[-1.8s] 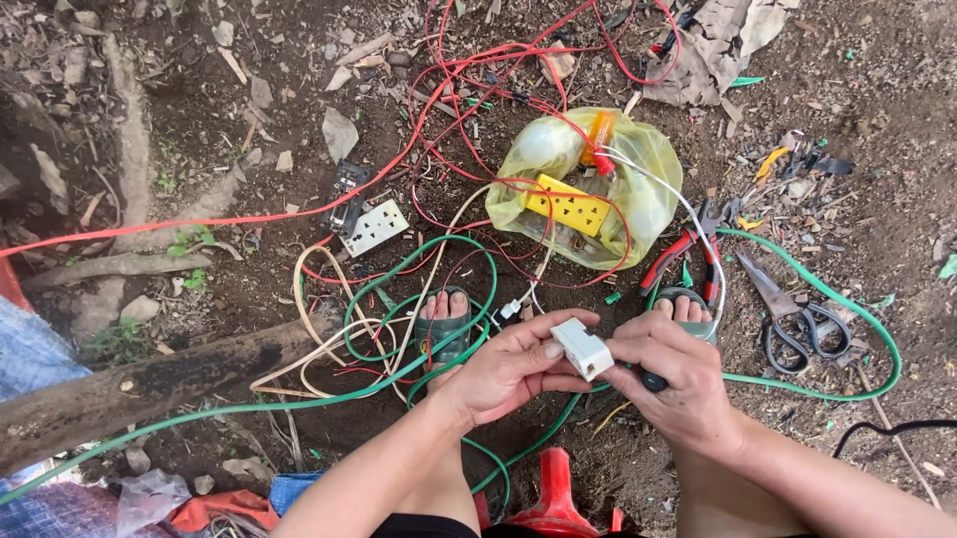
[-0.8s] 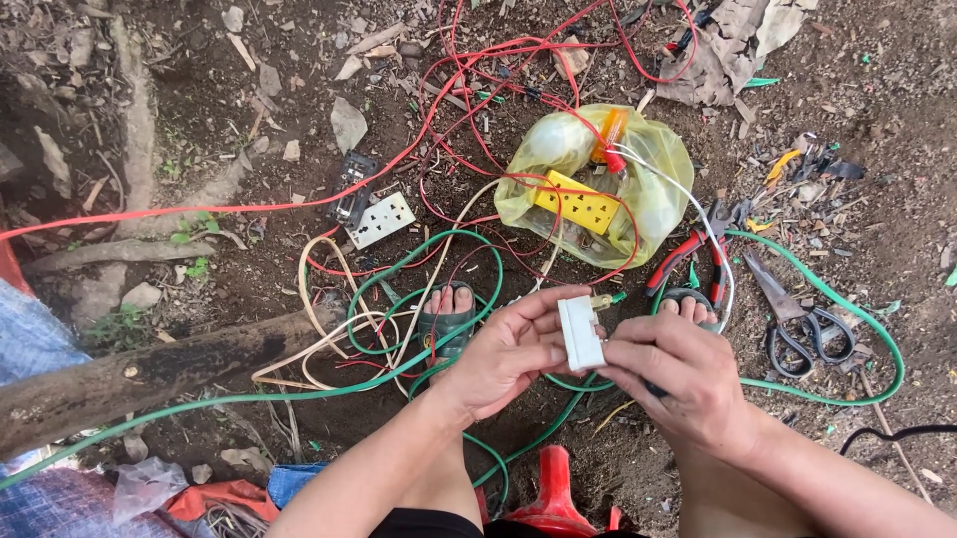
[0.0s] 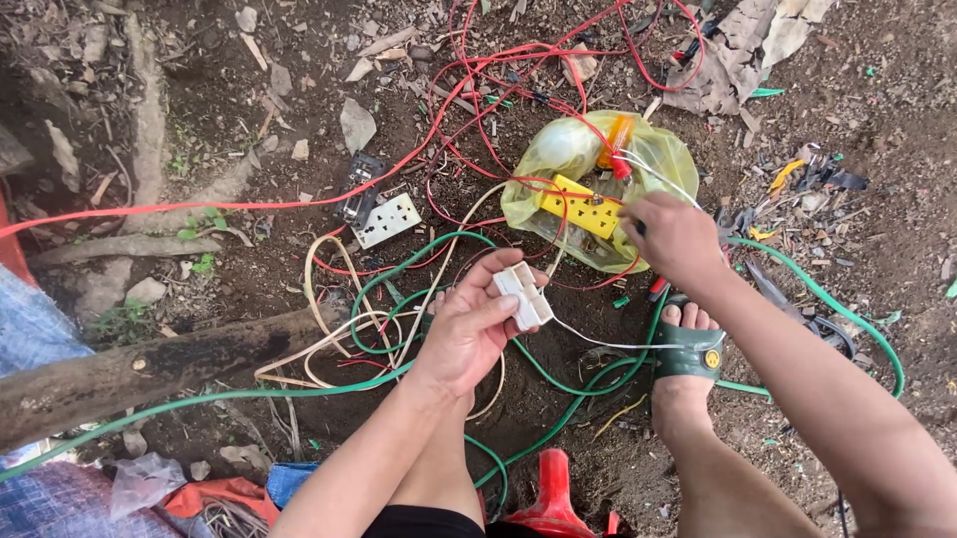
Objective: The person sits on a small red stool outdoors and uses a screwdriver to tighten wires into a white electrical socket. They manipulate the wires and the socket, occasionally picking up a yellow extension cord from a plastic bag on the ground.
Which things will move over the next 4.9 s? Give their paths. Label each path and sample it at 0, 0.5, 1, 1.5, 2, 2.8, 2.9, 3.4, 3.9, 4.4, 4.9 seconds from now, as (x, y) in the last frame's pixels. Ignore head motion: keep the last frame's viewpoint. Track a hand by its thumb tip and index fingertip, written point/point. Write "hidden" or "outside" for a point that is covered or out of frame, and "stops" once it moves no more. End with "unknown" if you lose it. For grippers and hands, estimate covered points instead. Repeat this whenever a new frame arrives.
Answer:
white socket housing: (523, 296) (546, 322) (570, 347) (571, 352) (572, 343) (567, 342) (568, 339) (531, 354) (523, 377) (541, 372) (553, 349)
black-handled screwdriver: (640, 226) (649, 213) (667, 363) (657, 356) (648, 349) (625, 351) (627, 349) (649, 349) (643, 366) (658, 387) (617, 368)
small brass terminal: hidden hidden (603, 337) hidden hidden hidden hidden (593, 348) (594, 360) hidden hidden
white wire: (694, 205) (717, 229) (711, 235) stops
left hand: (511, 298)/(517, 253) (531, 319)/(550, 279) (558, 337)/(584, 321) (562, 342)/(586, 331) (570, 348)/(582, 315) (564, 355)/(579, 325) (562, 352)/(582, 321) (517, 354)/(560, 342) (510, 378)/(547, 369) (538, 380)/(571, 341) (549, 361)/(556, 321)
right hand: (629, 225)/(628, 217) (621, 214)/(613, 205) (619, 346)/(617, 341) (632, 357)/(600, 337) (609, 345)/(600, 326) (600, 352)/(588, 338) (599, 352)/(587, 335) (605, 353)/(591, 331) (599, 379)/(590, 346) (608, 390)/(605, 380) (581, 380)/(569, 349)

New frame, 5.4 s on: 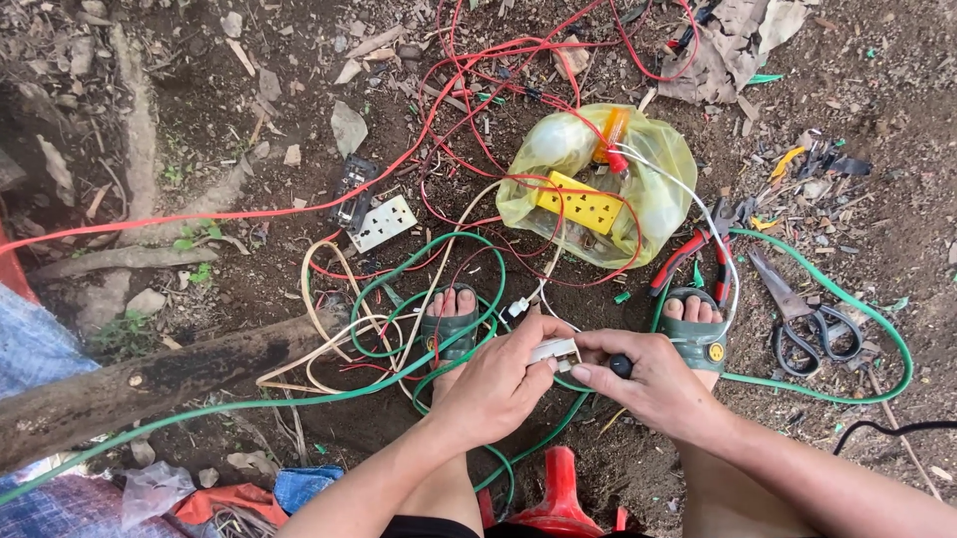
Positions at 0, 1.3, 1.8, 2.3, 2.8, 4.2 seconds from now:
white socket housing: (555, 354) (552, 351) (550, 350) (547, 347) (526, 360) (538, 333)
black-handled screwdriver: (621, 365) (650, 393) (636, 394) (660, 385) (679, 384) (630, 375)
left hand: (544, 366)/(563, 333) (551, 376)/(567, 318) (551, 375)/(565, 320) (547, 371)/(562, 318) (511, 365)/(541, 346) (540, 361)/(552, 299)
right hand: (584, 375)/(573, 349) (650, 443)/(638, 399) (627, 451)/(625, 406) (669, 447)/(662, 402) (687, 438)/(674, 399) (618, 407)/(623, 386)

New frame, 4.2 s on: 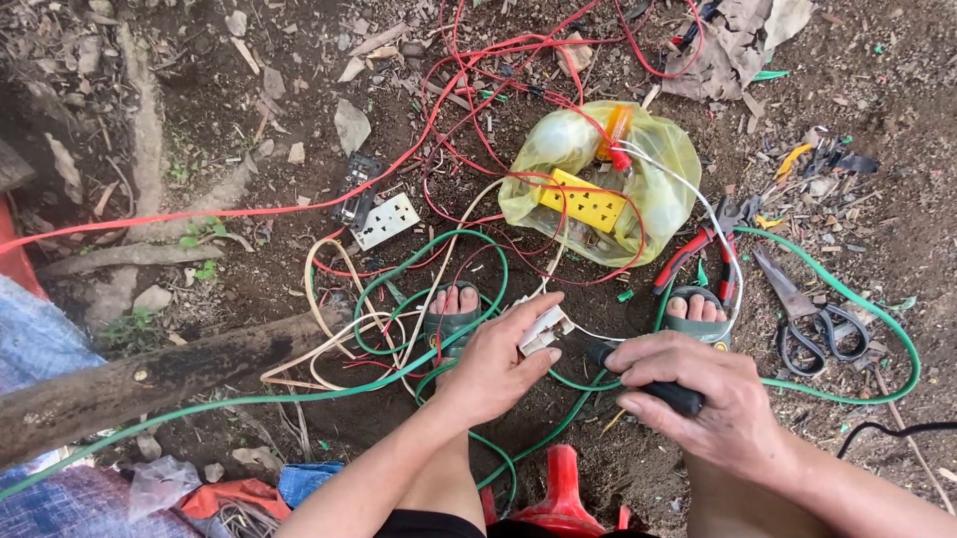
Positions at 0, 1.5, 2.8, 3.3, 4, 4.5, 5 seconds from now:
white socket housing: (543, 330) (570, 327) hidden (555, 228) (555, 228) (555, 228) hidden
black-handled screwdriver: (636, 374) (645, 365) (652, 340) (651, 355) (656, 362) (673, 353) (685, 345)
small brass terminal: hidden hidden (628, 299) (601, 330) (606, 336) (618, 319) (650, 291)
left hand: (545, 359)/(557, 297) (563, 337)/(578, 313) (597, 277)/(599, 225) (589, 321)/(597, 309) (595, 341)/(601, 323) (565, 291)/(565, 265) (547, 246)/(564, 217)
right hand: (623, 405)/(628, 384) (626, 313)/(603, 293) (632, 296)/(631, 292) (612, 332)/(613, 341) (622, 327)/(611, 335) (638, 319)/(629, 318) (666, 293)/(658, 291)

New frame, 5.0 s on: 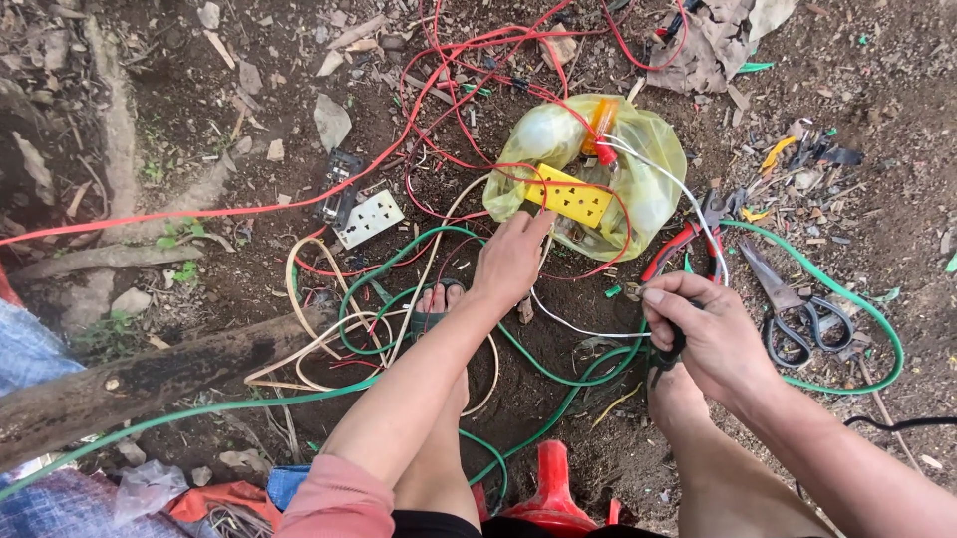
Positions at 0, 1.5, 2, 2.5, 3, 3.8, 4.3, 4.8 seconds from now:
white socket housing: hidden (583, 287) (590, 318) (592, 308) (584, 307) (584, 316) stops
black-handled screwdriver: (670, 345) (674, 348) (661, 333) (636, 348) hidden hidden hidden hidden
small brass terminal: (634, 291) (626, 311) (605, 330) hidden hidden hidden hidden hidden
left hand: (532, 247)/(549, 218) (571, 267)/(591, 252) (577, 332)/(601, 285) (575, 319)/(598, 280) (571, 324)/(587, 281) (566, 324)/(587, 289) stops
right hand: (650, 293)/(642, 291) (648, 311)/(637, 309) (624, 326)/(614, 324) (606, 333)/(599, 332) (591, 332)/(589, 332) (610, 343)/(597, 327) (599, 352)/(588, 329) (613, 339)/(607, 330)

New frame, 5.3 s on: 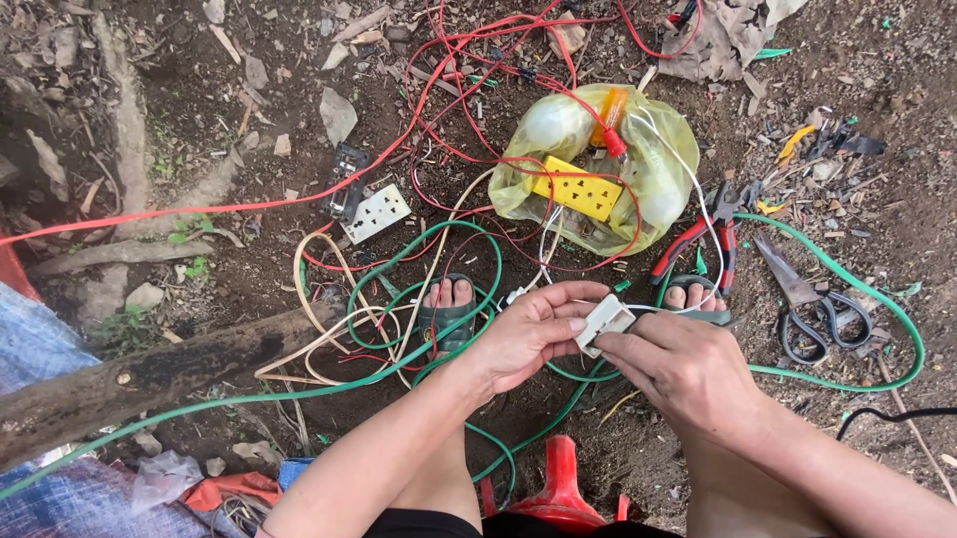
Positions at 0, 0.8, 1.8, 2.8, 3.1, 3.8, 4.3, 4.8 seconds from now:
white socket housing: (604, 324) (619, 318) (567, 228) stops
black-handled screwdriver: hidden (641, 364) (678, 352) (678, 358) (678, 352) (671, 349) (652, 355) (653, 364)
small brass terminal: hidden hidden (602, 336) (574, 341) (574, 339) (572, 334) (561, 332) (550, 328)
left hand: (580, 325)/(602, 290) (610, 336)/(632, 290) (597, 351)/(612, 331) (568, 352)/(579, 331) (564, 348)/(576, 327) (563, 347)/(573, 326) (557, 346)/(563, 326) (548, 338)/(556, 316)
right hand: (612, 346)/(605, 342) (630, 317)/(615, 326) (715, 290)/(687, 302) (757, 372)/(730, 361) (751, 363)/(732, 354) (741, 346)/(718, 345) (678, 367)/(651, 361) (678, 397)/(666, 357)

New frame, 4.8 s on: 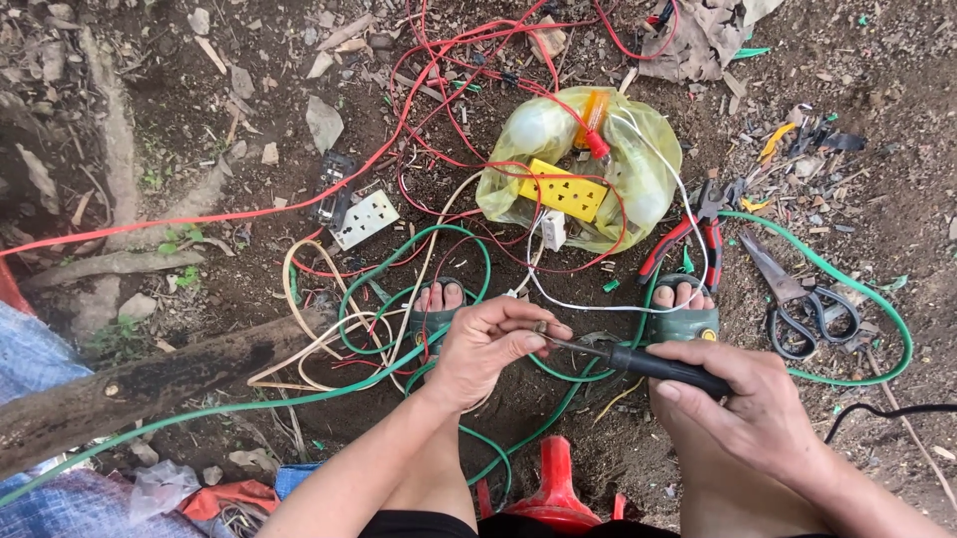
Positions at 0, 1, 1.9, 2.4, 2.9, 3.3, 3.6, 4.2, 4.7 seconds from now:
small brass terminal: (540, 330) (546, 339) (561, 348) (564, 349) (566, 348) (563, 347) (564, 348) (566, 350) (570, 354)
left hand: (539, 340)/(546, 318) (542, 350)/(554, 332) (555, 359)/(565, 340) (556, 360)/(568, 340) stops
right hand: (667, 396)/(655, 356) (651, 397)/(641, 359) (636, 391)/(645, 366) (633, 395)/(641, 352) (639, 384)/(639, 368) (637, 385)/(639, 365) (639, 386)/(638, 361) (634, 390)/(637, 373) (629, 401)/(641, 360)

